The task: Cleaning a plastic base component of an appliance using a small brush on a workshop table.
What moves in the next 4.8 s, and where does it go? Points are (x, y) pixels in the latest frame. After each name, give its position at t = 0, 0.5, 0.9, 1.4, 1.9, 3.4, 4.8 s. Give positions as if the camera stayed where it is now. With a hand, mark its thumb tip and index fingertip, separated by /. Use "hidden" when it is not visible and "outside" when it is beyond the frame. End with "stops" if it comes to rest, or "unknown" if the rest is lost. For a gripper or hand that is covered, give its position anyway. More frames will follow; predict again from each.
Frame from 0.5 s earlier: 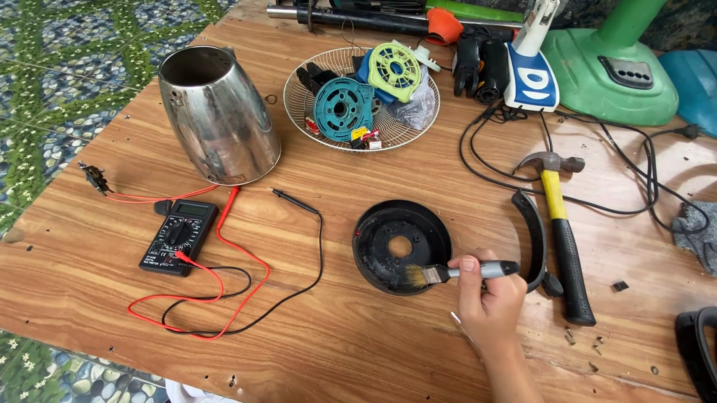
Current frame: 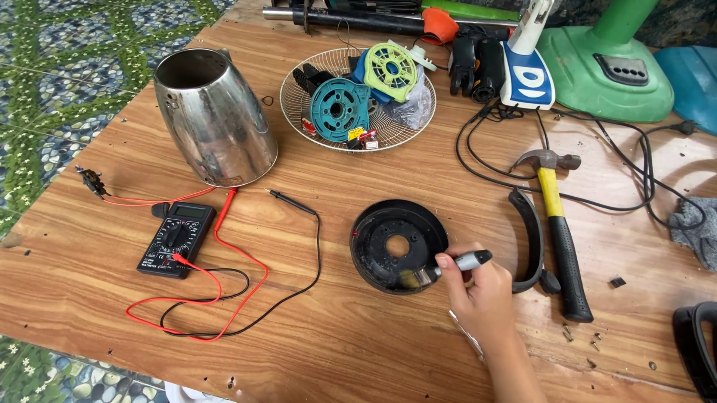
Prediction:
round black plastic kettle base: (399, 246) (399, 246) (396, 243) (406, 183) (390, 199) (400, 214) (401, 211)
small paintbrush: (446, 268) (449, 262) (462, 248) (531, 233) (504, 236) (456, 231) (480, 250)
right hand: (445, 259)/(448, 263) (454, 248)/(456, 253) (460, 245)/(464, 246) (539, 251)/(535, 233) (510, 250)/(513, 234) (478, 240)/(467, 225) (499, 236)/(477, 243)

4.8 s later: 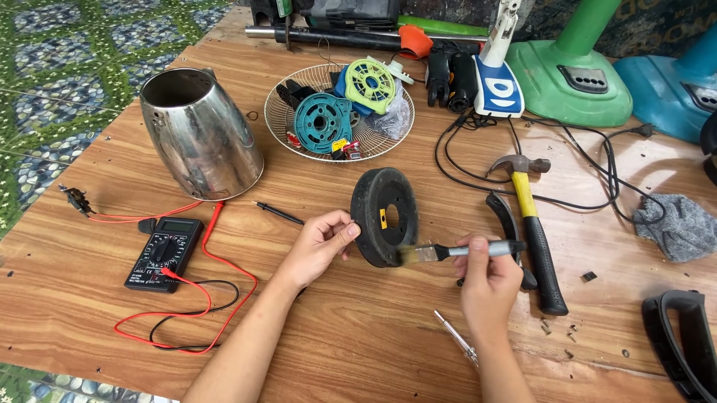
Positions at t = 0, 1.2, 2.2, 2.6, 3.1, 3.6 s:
small paintbrush: (460, 251) (452, 249) (448, 249) (449, 242) (454, 240) (446, 237)
left hand: (357, 225)/(357, 233) (359, 228)/(354, 239) (357, 227)/(353, 238) (357, 227)/(353, 240) (356, 227)/(348, 244) (357, 229)/(351, 248)
right hand: (477, 236)/(457, 245) (458, 243)/(447, 246) (449, 244)/(444, 243) (450, 241)/(445, 237) (454, 238)/(449, 233) (453, 246)/(446, 232)

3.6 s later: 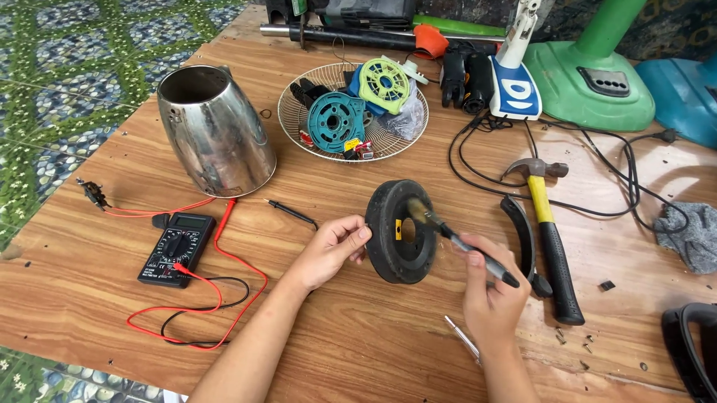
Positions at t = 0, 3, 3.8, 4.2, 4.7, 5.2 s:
small paintbrush: (462, 242) (422, 239) (390, 284) (387, 292) (346, 251) (339, 250)
left hand: (370, 231)/(363, 249) outside (372, 325)/(376, 281) (377, 306)/(390, 276) (355, 251)/(360, 245) (347, 247)/(349, 240)
right hand: (468, 252)/(462, 237) (420, 254)/(416, 238) (389, 309)/(393, 291) (389, 320)/(391, 311) outside outside

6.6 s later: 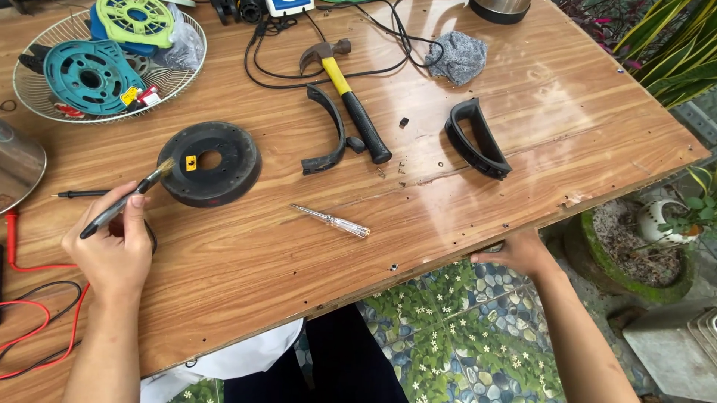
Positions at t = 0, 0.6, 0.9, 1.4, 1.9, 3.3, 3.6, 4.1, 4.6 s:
small paintbrush: (128, 198) (122, 197) (120, 198) (123, 198) (122, 198) (194, 174) (212, 175) (222, 109) (212, 109)
smartphone: (491, 249) (483, 250) (471, 255) (471, 254) (470, 255) hidden hidden hidden hidden
left hand: (134, 190)/(133, 184) (128, 190)/(128, 183) (125, 191)/(126, 183) (127, 190)/(129, 184) (128, 190)/(127, 183) (195, 192)/(198, 167) (221, 188)/(220, 167) (163, 171)/(99, 124) (192, 201)/(98, 136)
right hand: (474, 258)/(515, 253) (468, 261)/(488, 217) (472, 264)/(496, 250) (472, 263)/(479, 221) (472, 261)/(478, 219) (375, 304)/(389, 231) (214, 207)/(216, 167) (242, 98)/(232, 98) (230, 95)/(222, 97)

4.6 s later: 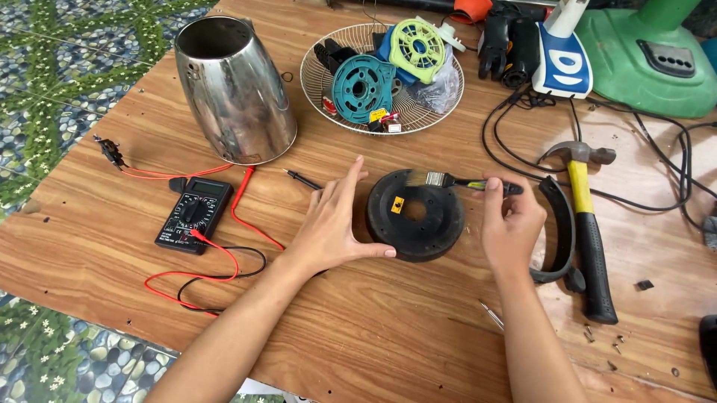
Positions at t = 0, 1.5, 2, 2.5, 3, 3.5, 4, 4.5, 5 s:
small paintbrush: (464, 184) (434, 206) (432, 207) (455, 204) (436, 215) (443, 200) (427, 213) (439, 226) (448, 231)
left hand: (397, 260)/(358, 159) (388, 251)/(353, 161) (388, 249)/(351, 161) (388, 250)/(352, 161) (387, 248)/(352, 161) (383, 251)/(351, 161) stops
right hand: (492, 181)/(481, 178) (453, 221)/(445, 206) (448, 226)/(442, 211) (468, 219)/(459, 207) (457, 225)/(449, 212) (446, 229)/(441, 210) (434, 241)/(422, 225) (464, 231)/(443, 226) (471, 238)/(460, 239)

